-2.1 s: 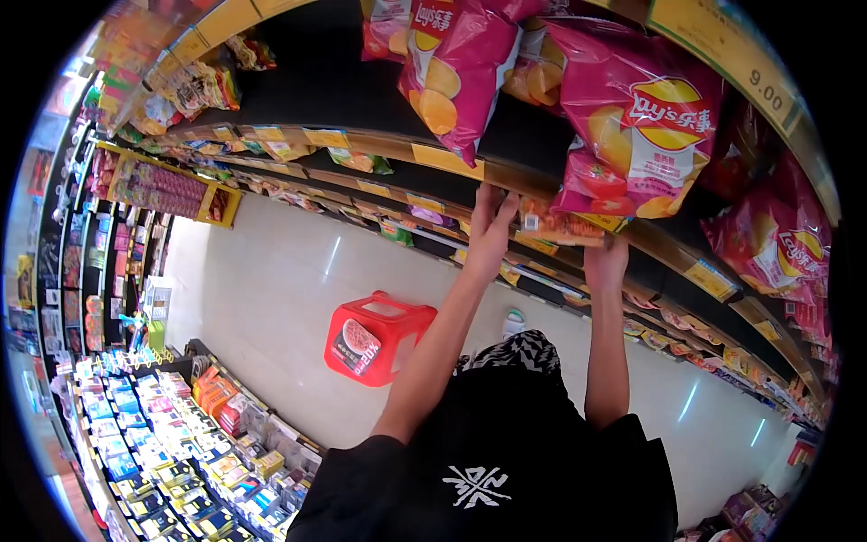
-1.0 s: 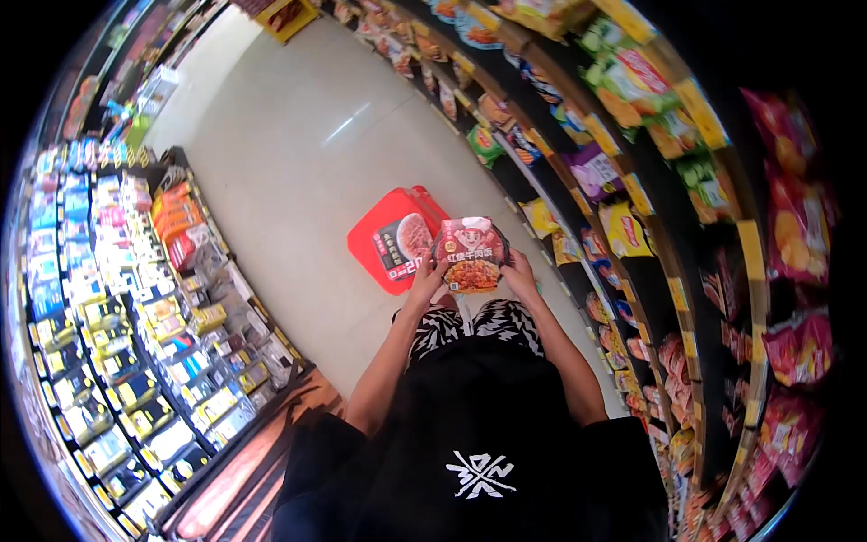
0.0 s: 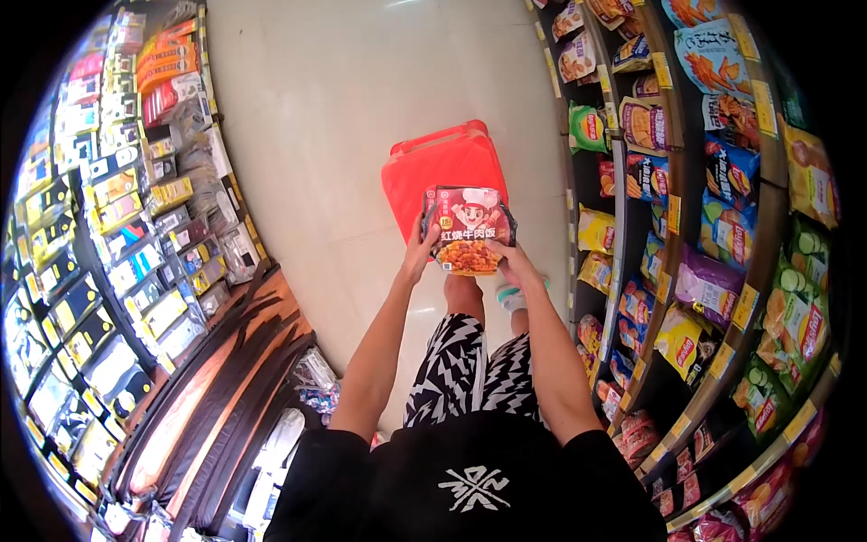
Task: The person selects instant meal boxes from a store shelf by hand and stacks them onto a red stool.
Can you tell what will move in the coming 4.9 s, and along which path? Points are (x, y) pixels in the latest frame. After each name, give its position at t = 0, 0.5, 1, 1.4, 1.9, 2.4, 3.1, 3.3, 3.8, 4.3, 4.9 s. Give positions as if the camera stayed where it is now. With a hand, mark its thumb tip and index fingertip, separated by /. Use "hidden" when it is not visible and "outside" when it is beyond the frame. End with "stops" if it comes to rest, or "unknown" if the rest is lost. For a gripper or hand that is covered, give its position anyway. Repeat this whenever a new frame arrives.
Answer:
red braised beef rice box: (467, 230) (421, 206) stops
black shredded pork rice box: hidden hidden hidden hidden (709, 451) (706, 450) (671, 410) (614, 348) (511, 247) (502, 244) (496, 251)
left hand: (435, 226)/(426, 214) (390, 216)/(391, 208) (464, 303)/(448, 285) (587, 280)/(581, 250) (688, 444)/(699, 427) (712, 457)/(726, 436) (636, 427)/(646, 390) (583, 372)/(578, 335) (494, 267)/(483, 244) (488, 270)/(470, 244) (484, 273)/(468, 247)
right hand: (487, 242)/(487, 226) (440, 211)/(444, 196) (572, 290)/(569, 286) (606, 367)/(609, 359) (688, 480)/(692, 473) (692, 459)/(698, 453) (647, 434)/(672, 421) (601, 377)/(625, 359) (520, 284)/(531, 266) (511, 262)/(525, 244) (499, 278)/(524, 267)

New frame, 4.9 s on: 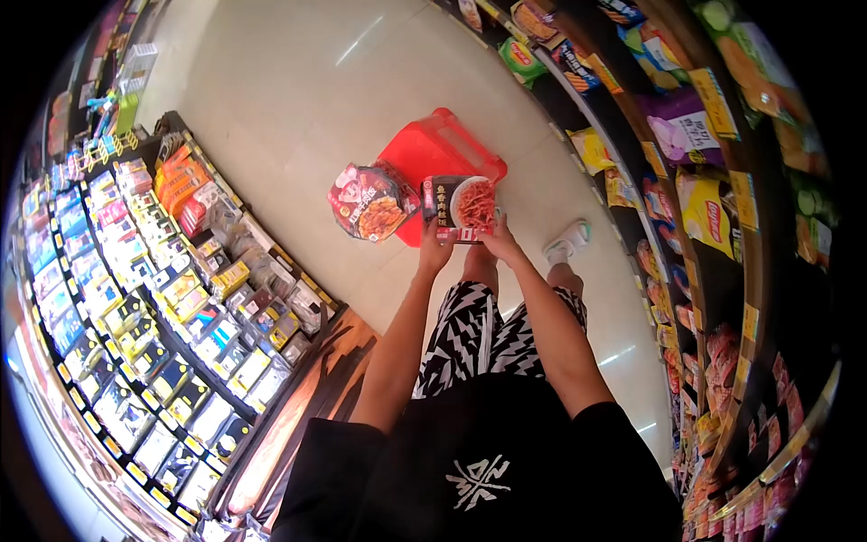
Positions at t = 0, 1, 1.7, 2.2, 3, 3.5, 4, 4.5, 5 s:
pink claypot rice box: hidden hidden hidden hidden (671, 313) (467, 220) (460, 209) stops
left hand: (455, 233)/(435, 217) (704, 324)/(714, 296) (785, 394)/(790, 379) (793, 395)/(802, 372) (617, 321)/(604, 263) (445, 236)/(436, 220) (384, 240)/(382, 233) (327, 221)/(350, 207) unknown
right hand: (474, 231)/(505, 211) (748, 398)/(755, 380) (782, 391)/(785, 382) (776, 371)/(780, 363) (691, 339)/(699, 318) (501, 220)/(509, 207) (489, 214)/(511, 191) (489, 212)/(488, 207) (487, 212)/(486, 208)

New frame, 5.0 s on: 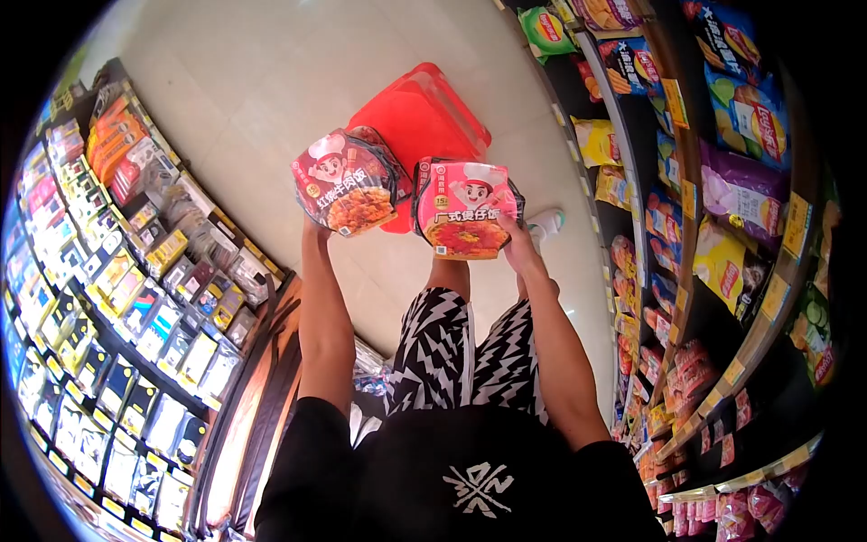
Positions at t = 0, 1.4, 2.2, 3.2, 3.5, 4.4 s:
red braised beef rice box: hidden (335, 183) (316, 173) stops
pink claypot rice box: (467, 209) (441, 197) (433, 201) stops
right hand: (499, 216)/(493, 206) (476, 198)/(489, 182) (599, 290)/(597, 282) (730, 417)/(735, 409) (744, 403)/(748, 392) (761, 418)/(763, 393)

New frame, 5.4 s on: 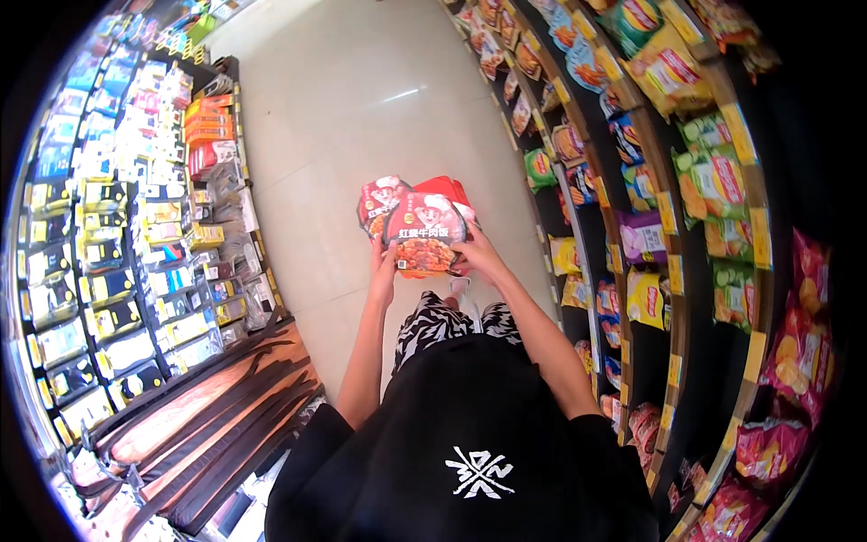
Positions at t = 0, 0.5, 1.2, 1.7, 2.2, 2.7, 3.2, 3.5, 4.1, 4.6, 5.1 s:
red braised beef rice box: (425, 233) (384, 213) stops
orange curry beef rice box: hidden hidden hidden hidden hidden hidden hidden hidden hidden (691, 466) (674, 419)
left hand: (395, 242)/(386, 233) (366, 233)/(355, 226) (409, 228)/(388, 215) (580, 281)/(583, 265) (642, 416)/(649, 412) (678, 438)/(681, 432) (678, 436)/(682, 430) (698, 443)/(702, 434) (702, 445)/(702, 438) (710, 445)/(710, 434) (674, 395)/(671, 376)
right hand: (454, 246)/(460, 222) (397, 219)/(409, 196) (492, 257)/(499, 245) (582, 350)/(583, 345) (646, 480)/(651, 468) (682, 487)/(684, 482) (680, 466)/(682, 462) (685, 461)/(685, 455) (698, 481)/(701, 471) (687, 494)/(694, 484) (669, 456)/(678, 449)

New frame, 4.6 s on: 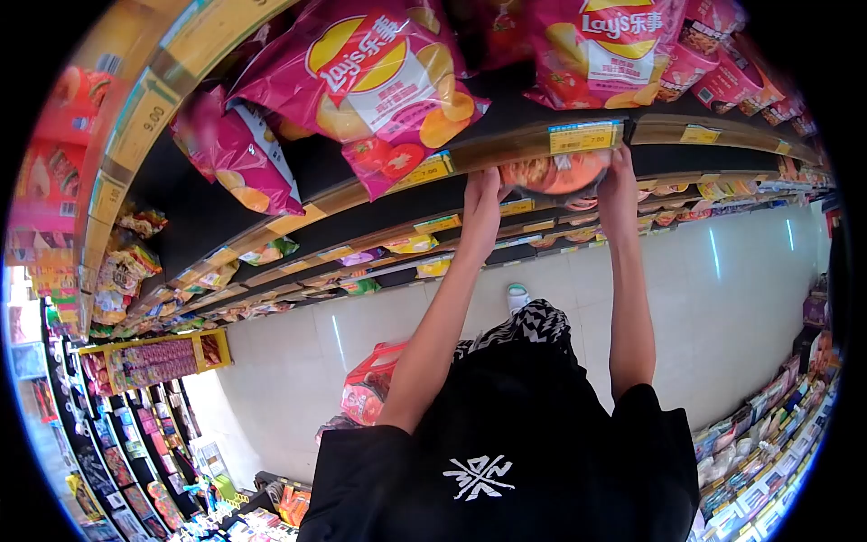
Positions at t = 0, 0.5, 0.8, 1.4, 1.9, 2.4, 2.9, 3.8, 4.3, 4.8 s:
orange curry beef rice box: (553, 171) (442, 264) (385, 318) (341, 404) (348, 412) stops
left hand: (490, 164)/(491, 154) (398, 287)/(403, 271) (359, 347)/(356, 331) (344, 429)/(348, 422) (352, 434)/(358, 430) (351, 434)/(359, 436) (373, 404)/(386, 405) (485, 197)/(488, 187) (450, 181)/(443, 174) (355, 289)/(348, 277)
right hand: (618, 151)/(605, 135) (489, 268)/(497, 236) (404, 310)/(409, 276) (338, 393)/(334, 375) (351, 403)/(339, 386) (350, 396)/(345, 369) (408, 328)/(412, 309) (606, 129)/(599, 123) (541, 139)/(533, 134) (414, 205)/(414, 192)

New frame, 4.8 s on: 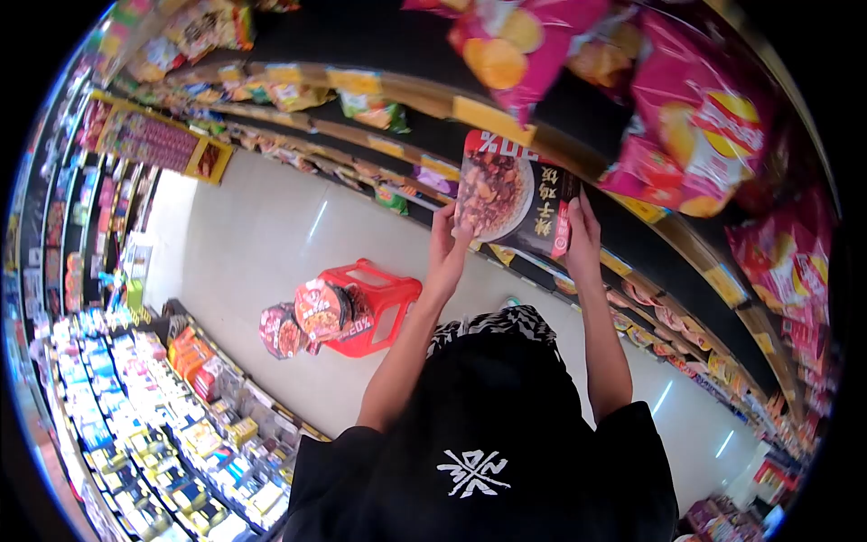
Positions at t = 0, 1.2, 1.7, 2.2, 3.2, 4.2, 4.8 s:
black spicy chicken rice box: (516, 198) (257, 329) (266, 330) (254, 330) (287, 334) stops
left hand: (467, 223)/(462, 204) (259, 365)/(258, 359) (262, 358)/(262, 357) (252, 343)/(244, 347) (547, 292)/(555, 276) (622, 301)/(627, 290) (678, 277)/(680, 256)
right hand: (573, 202)/(571, 188) (267, 326)/(263, 301) (278, 326)/(273, 303) (291, 316)/(296, 292) (658, 351)/(656, 338) (750, 301)/(746, 288) (732, 294)/(726, 285)

